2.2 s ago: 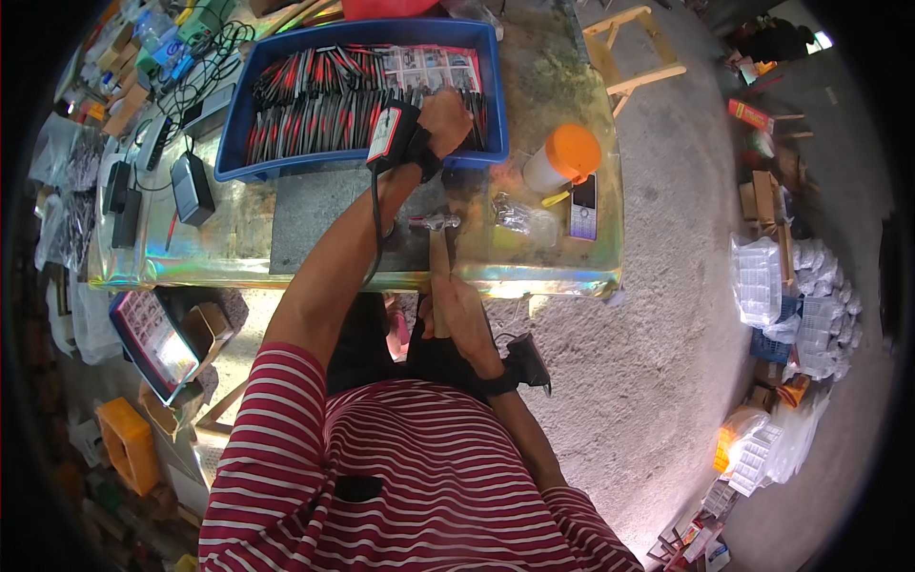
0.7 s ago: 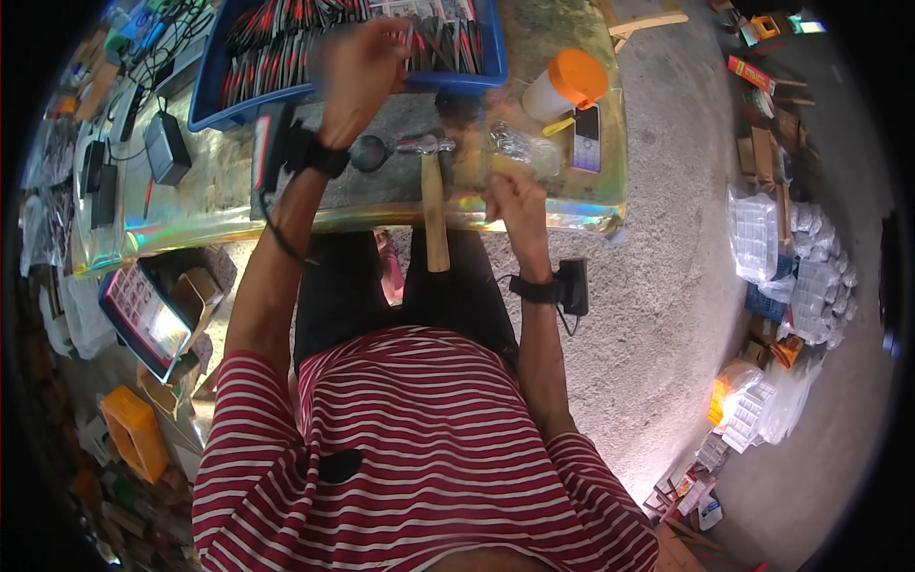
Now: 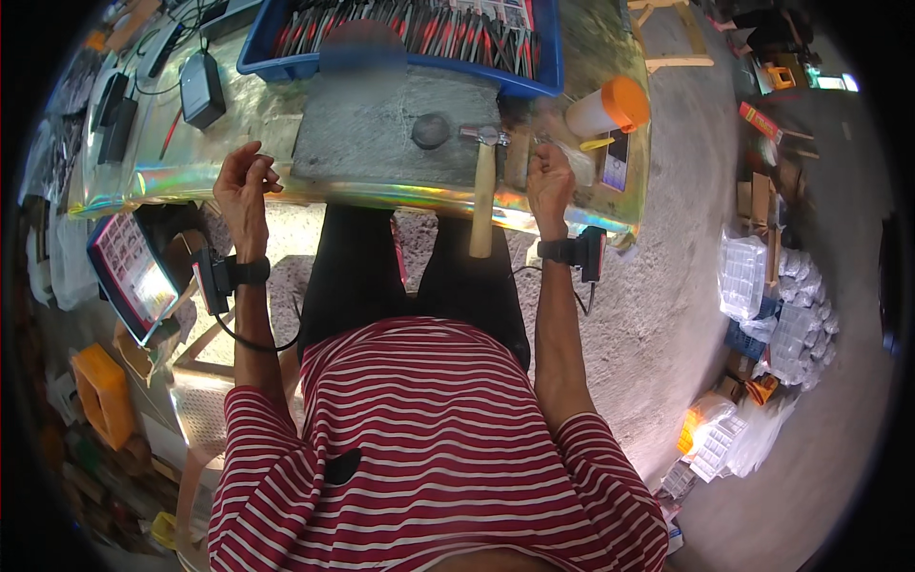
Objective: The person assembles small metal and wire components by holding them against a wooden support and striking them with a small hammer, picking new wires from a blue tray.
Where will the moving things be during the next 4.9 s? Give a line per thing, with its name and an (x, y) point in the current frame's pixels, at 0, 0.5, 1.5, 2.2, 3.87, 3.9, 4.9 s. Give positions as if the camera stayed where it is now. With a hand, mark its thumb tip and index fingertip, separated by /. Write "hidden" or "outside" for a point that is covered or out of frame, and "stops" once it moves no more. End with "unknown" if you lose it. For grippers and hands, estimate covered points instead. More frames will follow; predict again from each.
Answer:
red and black metal tweezers: hidden hidden (315, 112) hidden (273, 108) (270, 108) (388, 150)
left hand: (262, 157)/(260, 144) (256, 172)/(256, 159) (311, 122)/(303, 112) (301, 124)/(297, 112) (284, 119)/(284, 123) (286, 121)/(288, 125) (393, 149)/(409, 151)
right hand: (535, 160)/(537, 152) (536, 154)/(538, 148) (552, 152)/(547, 152) (548, 153)/(545, 147) (554, 165)/(553, 156) (554, 163)/(553, 155) (457, 185)/(448, 166)

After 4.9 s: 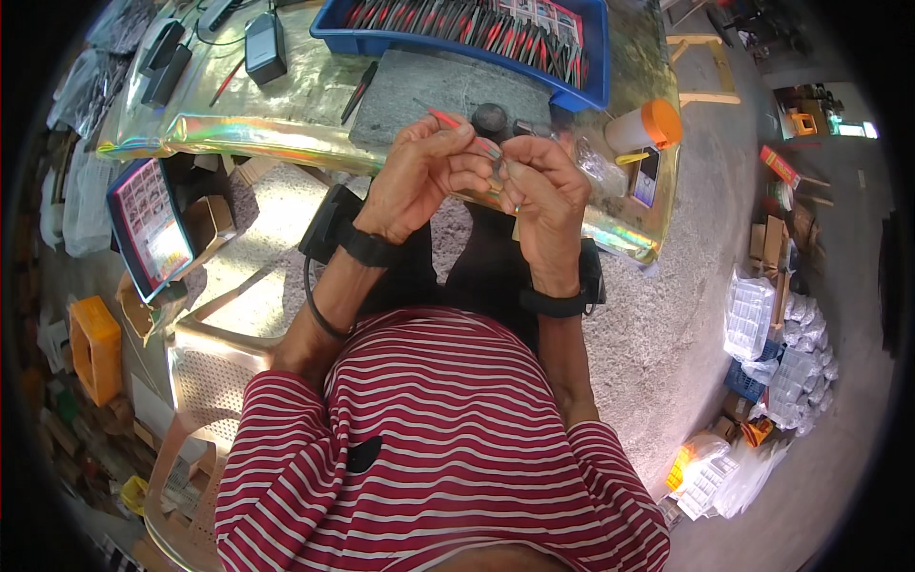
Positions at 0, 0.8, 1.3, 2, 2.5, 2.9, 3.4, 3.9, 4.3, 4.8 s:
red and black metal tweezers: (456, 124) (453, 126) (455, 128) (461, 135) (462, 134) (447, 129) (459, 116) (475, 98) (478, 92) (479, 89)
left hand: (462, 124)/(474, 130) (455, 124)/(467, 126) (461, 123)/(472, 131) (465, 129)/(486, 139) (464, 130)/(484, 138) (477, 136)/(480, 133) (485, 130)/(486, 129) (490, 112)/(488, 111) (488, 102)/(488, 105) (489, 102)/(486, 103)
right hand: (518, 164)/(511, 147) (516, 164)/(504, 142) (520, 153)/(514, 143) (521, 154)/(514, 148) (522, 154)/(515, 148) (519, 154)/(514, 155) (509, 150)/(497, 145) (501, 152)/(494, 137) (555, 183)/(547, 171) (544, 190)/(524, 199)

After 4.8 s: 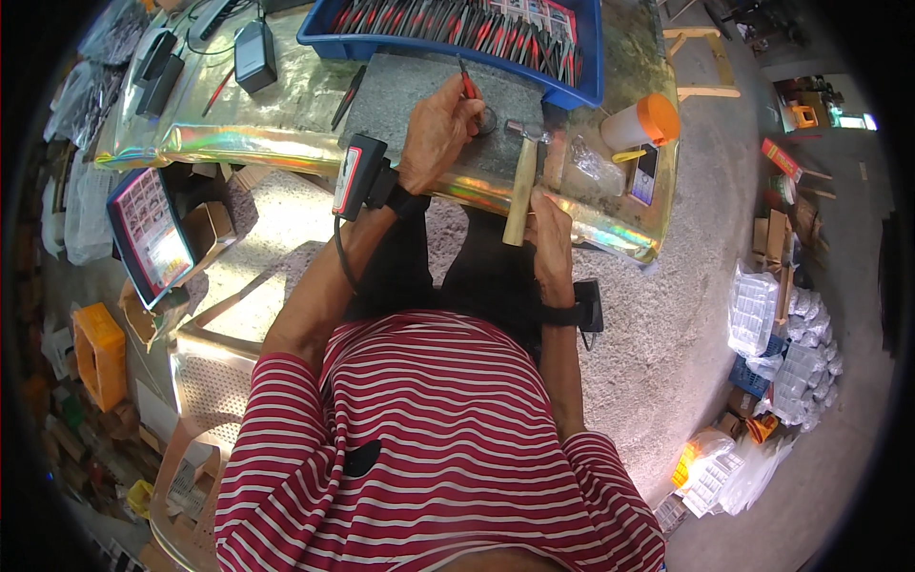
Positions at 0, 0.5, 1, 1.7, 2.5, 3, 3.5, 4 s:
small hammer with wooden handle: (523, 176) (524, 175) (535, 175) (578, 138) (600, 133) (539, 166) (513, 176) (513, 178)
red and black metal tweezers: (469, 90) (478, 93) (494, 105) (508, 107) (507, 110) (475, 89) (472, 54) hidden
left hand: (480, 103)/(477, 104) (483, 104)/(483, 107) (482, 120)/(488, 108) (488, 127)/(498, 112) (489, 128)/(495, 114) (484, 114)/(484, 106) (494, 64)/(494, 66) (552, 50)/(539, 50)
right hand: (539, 191)/(519, 200) (522, 188)/(504, 195) (540, 182)/(522, 190) (589, 173)/(596, 162) (592, 181)/(606, 167) (551, 175)/(530, 189) (517, 186)/(494, 204) (566, 187)/(559, 181)

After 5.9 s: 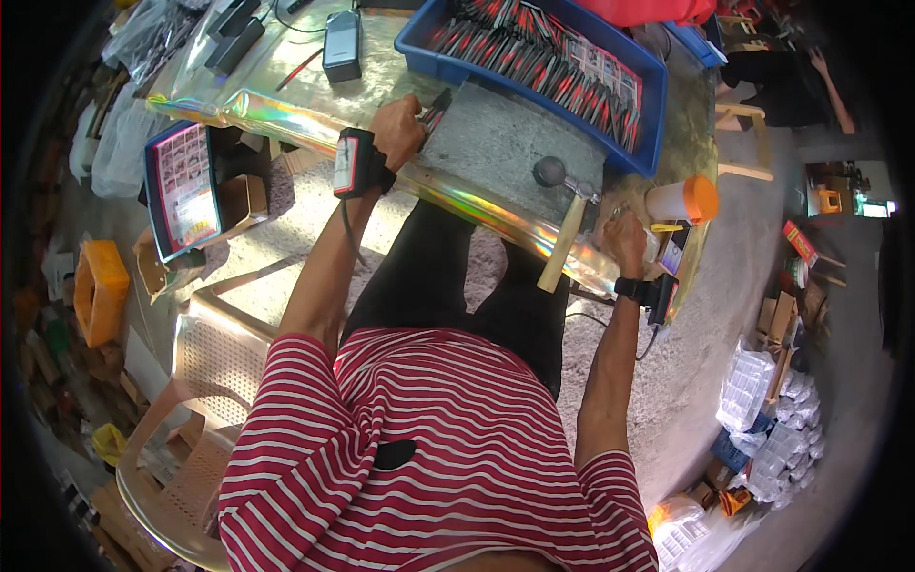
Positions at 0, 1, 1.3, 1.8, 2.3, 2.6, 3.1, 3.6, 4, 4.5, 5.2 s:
red and black metal tweezers: (430, 113) (410, 96) (499, 138) (596, 179) (588, 176) (592, 189) (579, 188) (577, 185) (571, 175) (569, 172) (552, 150)
left hand: (418, 121)/(413, 108) (425, 111)/(428, 108) (513, 156)/(513, 150) (593, 206)/(596, 204) (593, 198)/(589, 206) (598, 207)/(600, 213) (584, 190)/(595, 190) (578, 190)/(591, 191) (579, 190)/(590, 189) (587, 199)/(590, 199) (566, 169)/(566, 168)
right hand: (612, 220)/(619, 221) (607, 228)/(609, 230) (613, 224)/(616, 227) (601, 212)/(609, 216) (595, 217)/(605, 217) (605, 216)/(608, 219) (610, 227)/(610, 222) (602, 230)/(605, 216) (597, 230)/(603, 219) (590, 231)/(599, 224) (575, 217)/(581, 202)

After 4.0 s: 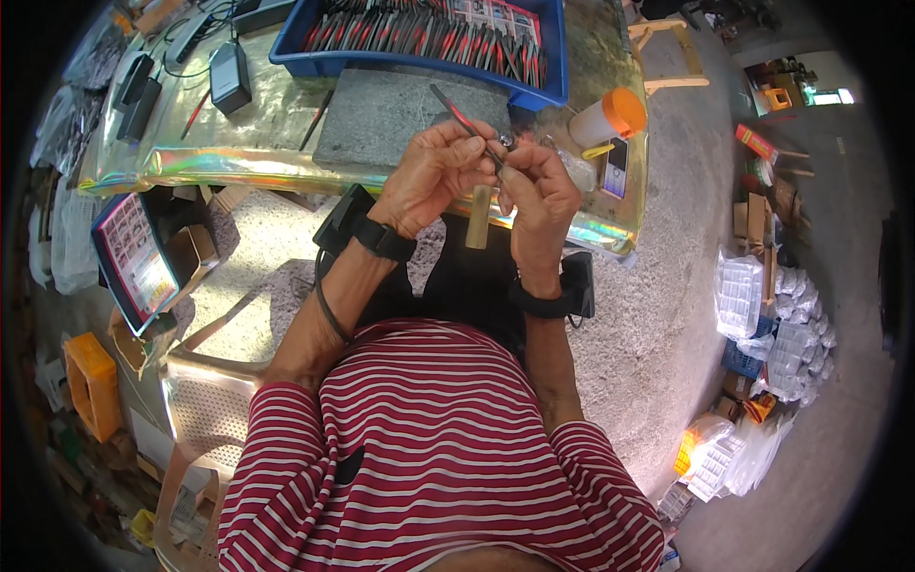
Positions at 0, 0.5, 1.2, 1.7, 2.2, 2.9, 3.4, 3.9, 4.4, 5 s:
small hammer with wooden handle: (483, 187) (483, 187) (483, 187) (483, 187) (482, 181) (481, 181) (482, 180) (496, 175) (537, 132) (543, 127)
red and black metal tweezers: (466, 124) (465, 121) (444, 106) (433, 96) (437, 96) (443, 100) (451, 105) (461, 117) (465, 114) (473, 114)
left hand: (477, 136)/(491, 131) (489, 143)/(494, 142) (463, 120)/(463, 120) (442, 111)/(443, 110) (447, 109)/(447, 108) (448, 115)/(451, 115) (452, 118)/(452, 114) (450, 129)/(456, 122) (455, 130)/(459, 121) (459, 132)/(461, 123)
right hand: (509, 170)/(512, 158) (505, 175)/(512, 165) (488, 165)/(491, 149) (509, 201)/(500, 202) (487, 201)/(471, 210) (478, 202)/(467, 207) (479, 196)/(465, 201) (497, 189)/(485, 197) (544, 166)/(552, 154) (548, 170)/(550, 155)

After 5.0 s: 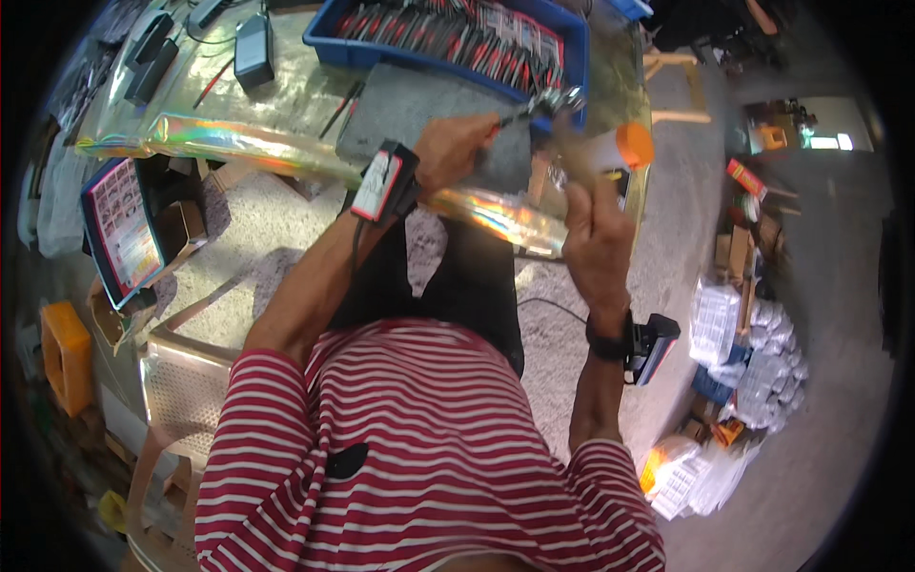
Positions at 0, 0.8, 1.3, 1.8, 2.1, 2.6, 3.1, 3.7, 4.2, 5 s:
small hammer with wooden handle: (575, 154) (538, 178) (503, 190) stops
red and black metal tweezers: (495, 127) (488, 130) (519, 56) (522, 67) hidden hidden hidden hidden hidden hidden
red and black metal tweezers: (340, 109) (340, 109) (340, 109) (340, 109) (340, 109) (340, 109) (340, 109) (338, 107) (306, 104) (311, 88)
left hand: (478, 143)/(483, 134) (478, 140)/(480, 134) (520, 73)/(513, 70) (530, 72)/(518, 72) (527, 81)/(516, 76) (481, 46)/(483, 36) (315, 107)/(317, 100) (323, 114)/(324, 104) (313, 116)/(312, 115) (339, 101)/(340, 91)
right hand: (567, 193)/(570, 178) (538, 193)/(516, 208) (501, 199)/(482, 217) (543, 198)/(539, 196) (538, 190)/(535, 189) (544, 178)/(540, 181) (547, 174)/(554, 182) (554, 183)/(556, 190) (548, 186)/(549, 183) (550, 191)/(548, 190)

